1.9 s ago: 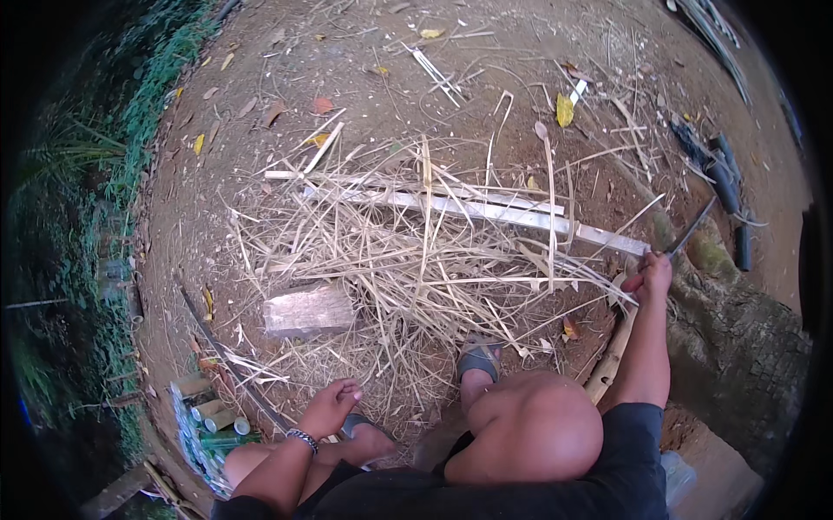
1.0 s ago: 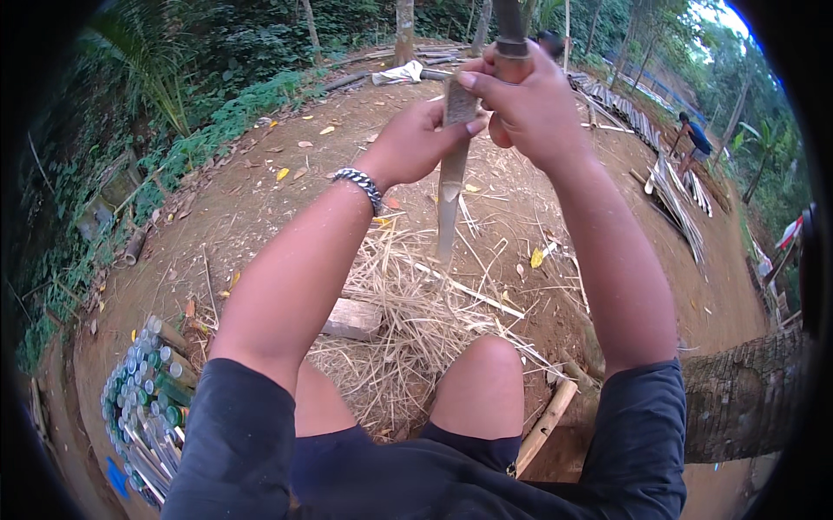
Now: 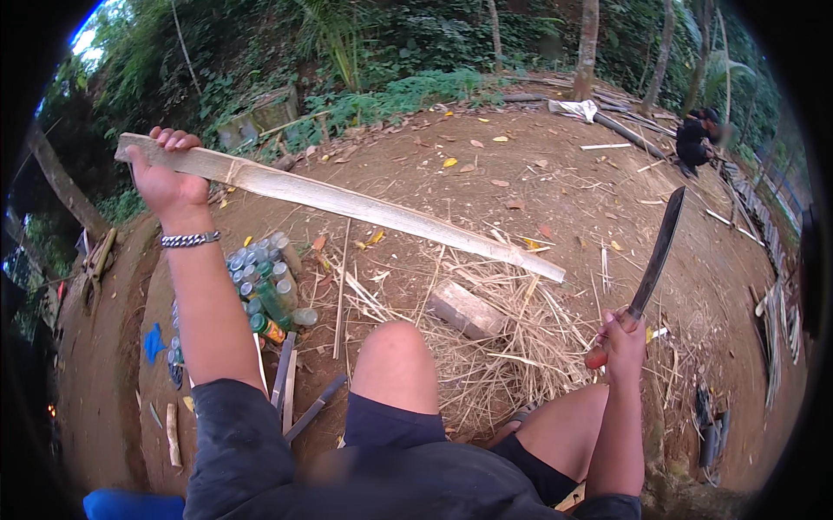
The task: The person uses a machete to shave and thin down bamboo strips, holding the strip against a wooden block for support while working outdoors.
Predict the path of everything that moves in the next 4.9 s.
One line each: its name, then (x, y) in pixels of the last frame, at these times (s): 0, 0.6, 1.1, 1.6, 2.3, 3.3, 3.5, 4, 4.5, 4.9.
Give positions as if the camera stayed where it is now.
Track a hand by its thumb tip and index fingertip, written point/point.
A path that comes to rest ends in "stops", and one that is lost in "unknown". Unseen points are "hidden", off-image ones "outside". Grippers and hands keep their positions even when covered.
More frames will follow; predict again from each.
long split bamboo strip: (345, 203) (312, 184) (379, 194) (411, 175) (367, 195) (360, 294) (351, 296) (345, 294) (344, 298) (336, 305)
machete with reddish handle: (651, 276) (603, 283) (597, 302) (603, 314) (528, 307) (435, 305) (426, 301) (430, 309) (442, 305) (413, 312)
left hand: (129, 149)/(156, 132) (176, 87)/(209, 75) (347, 46)/(345, 50) (317, 7)/(319, 9) (222, 61)/(252, 47) (128, 271)/(141, 244) (115, 283)/(128, 251) (121, 272)/(132, 249) (114, 262)/(136, 253) (106, 284)/(126, 273)
right hand: (610, 315)/(619, 314) (567, 327)/(575, 326) (564, 345)/(574, 341) (570, 351)/(579, 349) (502, 343)/(512, 339) (441, 354)/(447, 345) (443, 347)/(446, 339) (437, 356)/(442, 347) (438, 349)/(444, 343) (423, 357)/(428, 345)

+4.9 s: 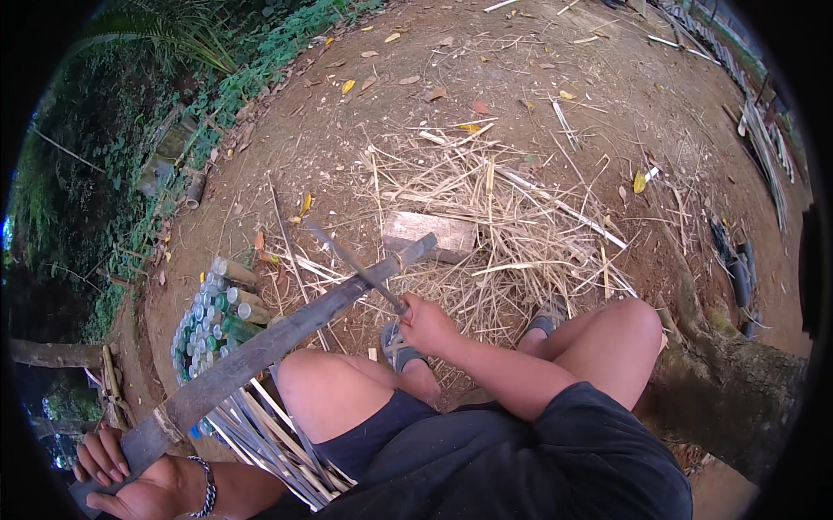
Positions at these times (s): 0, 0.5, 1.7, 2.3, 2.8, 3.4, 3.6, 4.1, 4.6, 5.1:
long split bamboo strip: (258, 354) (260, 350) (278, 355) (240, 320) (247, 361) (251, 386) (253, 375) (256, 340) (261, 316) (252, 304)
machete with reddish handle: (370, 279) (380, 276) (410, 250) (483, 250) (300, 287) (360, 289) (387, 268) (428, 257) (422, 255) (469, 254)
right hand: (404, 324)/(404, 306) (420, 317)/(422, 302) (440, 294)/(443, 287) (474, 282)/(482, 277) (377, 354)/(374, 331) (413, 360)/(412, 344) (435, 329)/(433, 318) (462, 295)/(464, 289) (452, 295)/(449, 286) (479, 276)/(483, 283)

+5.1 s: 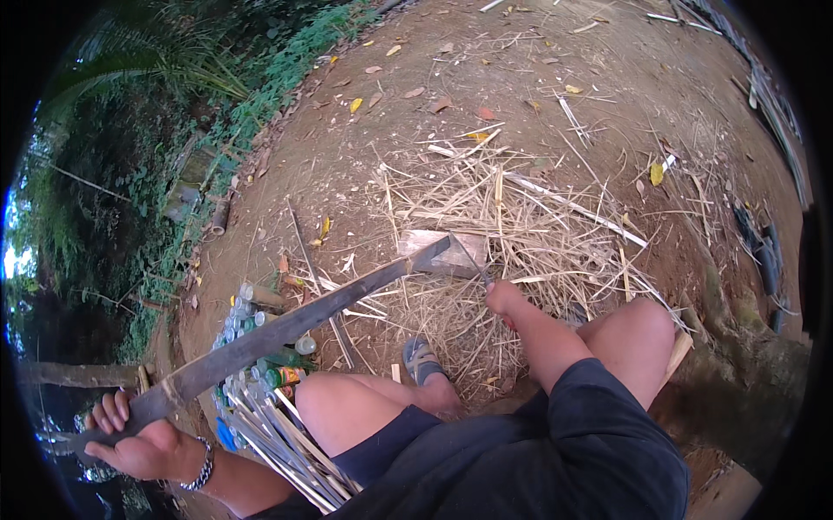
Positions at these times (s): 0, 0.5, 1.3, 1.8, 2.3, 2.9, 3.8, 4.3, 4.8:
long split bamboo strip: (260, 342) (239, 362) (249, 394) (252, 369) (264, 337) (268, 326) (262, 330) (250, 355) (237, 397)
machete with reddish handle: (478, 268) (349, 279) (412, 282) (344, 293) (376, 276) (408, 254) (473, 253) (454, 273) (387, 290)
left hand: (89, 447)/(97, 423) (104, 486)/(105, 445) outside/(130, 479) (111, 512)/(113, 466) (90, 472)/(106, 439) (94, 449)/(115, 428) (91, 443)/(107, 417) (102, 468)/(106, 429) (101, 484)/(117, 460)
right hand: (489, 289)/(494, 295) (392, 342)/(395, 325) (440, 333)/(441, 321) (406, 344)/(405, 330) (427, 320)/(424, 306) (441, 299)/(442, 291) (487, 274)/(494, 280) (461, 311)/(466, 298) (417, 332)/(421, 321)

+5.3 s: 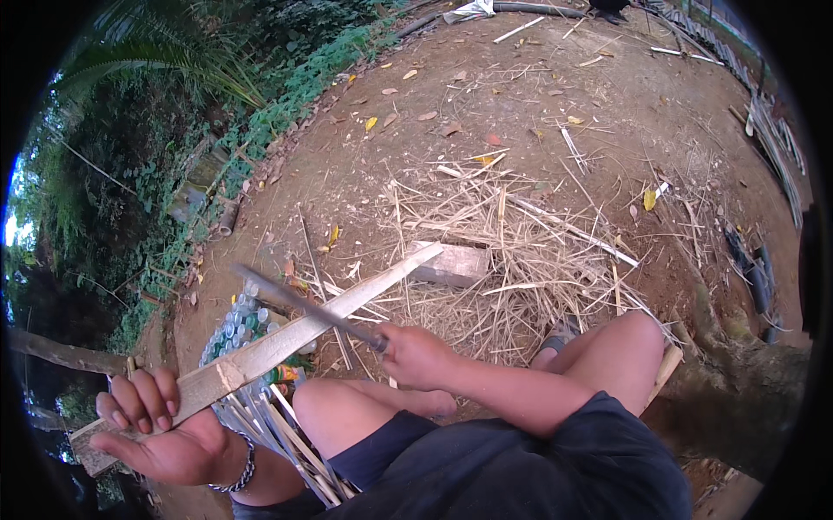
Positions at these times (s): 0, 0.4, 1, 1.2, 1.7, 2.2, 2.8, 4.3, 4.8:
long split bamboo strip: (263, 354) (256, 338) (265, 309) (270, 287) (278, 286) (280, 284) (269, 291) (259, 296) (271, 262)
machete with reddish handle: (323, 315) (305, 330) (372, 274) (444, 261) (430, 262) (416, 252) (469, 268) (408, 273) (346, 263)
left hand: (94, 438)/(129, 424) (83, 406)/(118, 403) (81, 352)/(111, 365) (75, 321)/(103, 338) (76, 300)/(93, 320) (71, 304)/(95, 321) (64, 361)/(93, 312) (56, 356)/(91, 326) (37, 237)/(73, 248)
right hand: (393, 352)/(392, 332) (392, 349)/(388, 331) (406, 316)/(410, 308) (455, 296)/(458, 293) (446, 302)/(444, 294) (440, 288)/(440, 284) (462, 293)/(465, 294) (440, 316)/(441, 306) (404, 310)/(404, 299)

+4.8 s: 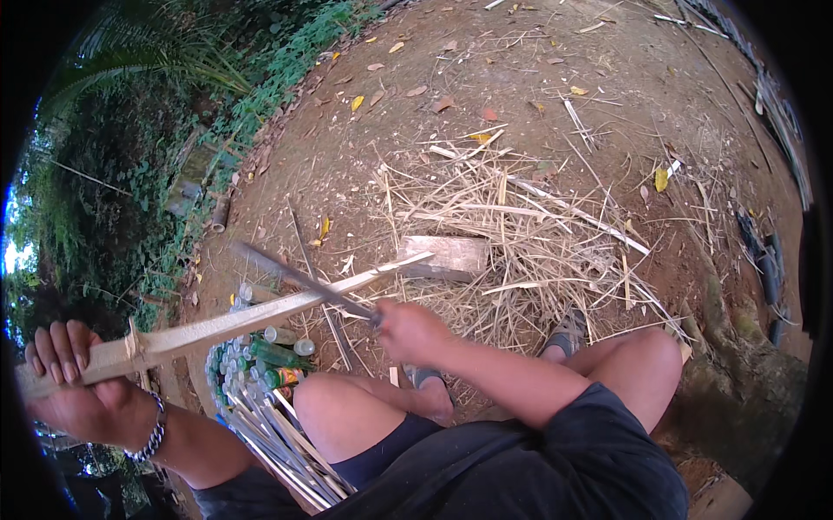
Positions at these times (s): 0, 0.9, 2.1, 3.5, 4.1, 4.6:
long split bamboo strip: (228, 325) (237, 298) (235, 364) (247, 359) (258, 346) (260, 346)
machete with reddish handle: (320, 289) (376, 278) (431, 288) (399, 292) (413, 280) (369, 281)
right hand: (387, 335)/(387, 321) (426, 310)/(424, 300) (444, 325)/(451, 316) (432, 330)/(431, 319) (450, 312)/(451, 301) (407, 326)/(409, 320)

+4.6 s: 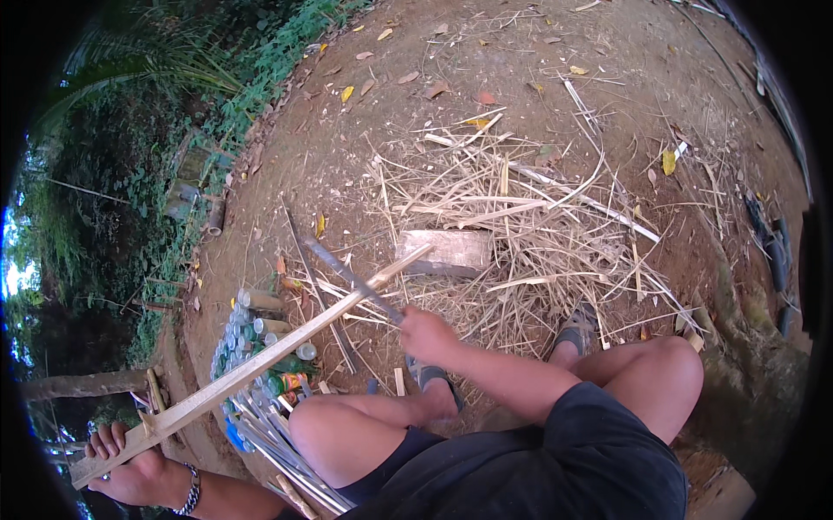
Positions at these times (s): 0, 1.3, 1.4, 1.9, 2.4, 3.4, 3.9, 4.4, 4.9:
long split bamboo strip: (252, 367) (262, 361) (265, 363) (260, 357) (247, 356) (248, 357) (240, 346) (224, 365) (237, 381)
machete with reddish handle: (363, 287) (438, 273) (396, 285) (447, 264) (459, 275) (424, 263) (456, 261) (394, 271) (401, 276)
left hand: (87, 481)/(98, 453) (77, 461)/(96, 458) (77, 463)/(94, 460) (70, 439)/(88, 436) (71, 455)/(87, 442) (82, 463)/(97, 459) (84, 465)/(84, 433) (112, 499)/(102, 460) (128, 518)/(126, 483)
right hand: (406, 333)/(408, 326) (456, 313)/(458, 307) (439, 325)/(440, 317) (471, 294)/(473, 290) (467, 295)/(472, 297) (451, 294)/(452, 285) (462, 284)/(468, 286) (419, 320)/(425, 312) (425, 326)/(429, 315)

